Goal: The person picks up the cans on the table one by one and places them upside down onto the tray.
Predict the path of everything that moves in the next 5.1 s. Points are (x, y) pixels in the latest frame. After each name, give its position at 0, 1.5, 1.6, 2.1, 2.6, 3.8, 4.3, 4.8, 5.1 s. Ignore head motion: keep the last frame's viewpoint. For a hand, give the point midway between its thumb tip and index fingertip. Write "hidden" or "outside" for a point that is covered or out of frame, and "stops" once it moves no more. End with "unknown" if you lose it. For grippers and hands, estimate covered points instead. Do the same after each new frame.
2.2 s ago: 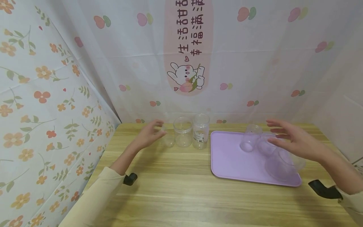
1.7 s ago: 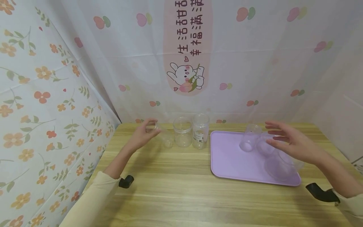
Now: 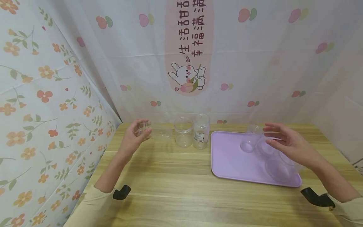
slim clear plastic can: (154, 132) (163, 132) (164, 132) (168, 133) (174, 132) (185, 135) (189, 135) (192, 136) (194, 137)
left hand: (151, 125) (158, 128) (158, 128) (162, 127) (166, 127) (176, 128) (180, 128) (183, 130) (186, 131)
right hand: (269, 134) (264, 133) (264, 133) (260, 133) (257, 133) (245, 133) (241, 134) (237, 135) (234, 137)

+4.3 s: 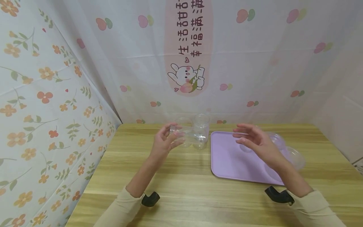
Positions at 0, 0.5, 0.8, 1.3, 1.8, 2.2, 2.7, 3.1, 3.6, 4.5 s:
slim clear plastic can: (188, 135) (191, 136) (193, 137) (196, 138) (202, 138) (206, 138) (210, 139) (212, 140) (213, 141) (217, 143)
left hand: (180, 128) (182, 130) (185, 131) (188, 131) (193, 132) (197, 132) (201, 133) stops
right hand: (241, 134) (236, 135) (234, 137) (230, 138) (228, 138) (227, 139) (224, 140) (222, 141) (219, 142) (223, 145)

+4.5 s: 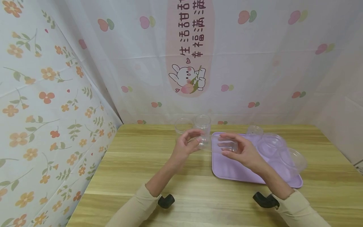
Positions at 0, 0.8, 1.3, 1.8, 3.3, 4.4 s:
slim clear plastic can: (218, 144) (230, 145) (233, 146) (238, 148) (247, 159) (256, 161)
left hand: (203, 136) (196, 134) (188, 128) (183, 123) (182, 121) (187, 124)
right hand: (224, 145) (235, 146) (239, 148) (244, 150) (251, 157) (261, 161)

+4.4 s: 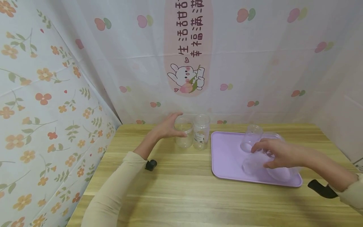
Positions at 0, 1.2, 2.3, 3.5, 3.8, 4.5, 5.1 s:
wide clear plastic can: (183, 132) (184, 132) (180, 132) (169, 134) (166, 134) (158, 134) (157, 132)
left hand: (187, 124) (193, 126) (187, 126) (168, 124) (166, 124) (156, 126) (153, 126)
right hand: (260, 161) (260, 164) (255, 160) (268, 149) (269, 148) (270, 145) (272, 141)

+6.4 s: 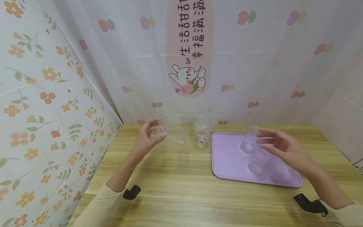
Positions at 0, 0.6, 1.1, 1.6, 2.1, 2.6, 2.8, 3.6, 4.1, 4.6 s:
wide clear plastic can: (170, 133) (173, 133) (178, 133) (184, 133) (188, 133) (192, 134) (195, 135) (205, 136) (211, 138) (213, 139)
left hand: (164, 128) (167, 128) (172, 126) (175, 126) (180, 126) (184, 127) (186, 127) (194, 127) (200, 130) (204, 132)
right hand: (265, 140) (261, 140) (256, 138) (250, 138) (246, 138) (241, 138) (239, 138) (230, 139) (226, 139) (225, 141)

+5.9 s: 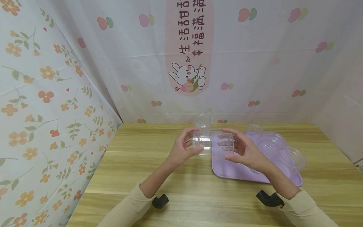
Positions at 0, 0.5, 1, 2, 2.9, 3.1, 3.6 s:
wide clear plastic can: (213, 142) (214, 145) (216, 146) (225, 147) (233, 145) (234, 145) (237, 143)
left hand: (203, 139) (203, 143) (204, 145) (191, 136) (192, 126) (194, 124) (198, 121)
right hand: (226, 144) (227, 145) (230, 146) (239, 148) (245, 144) (245, 143) (244, 140)

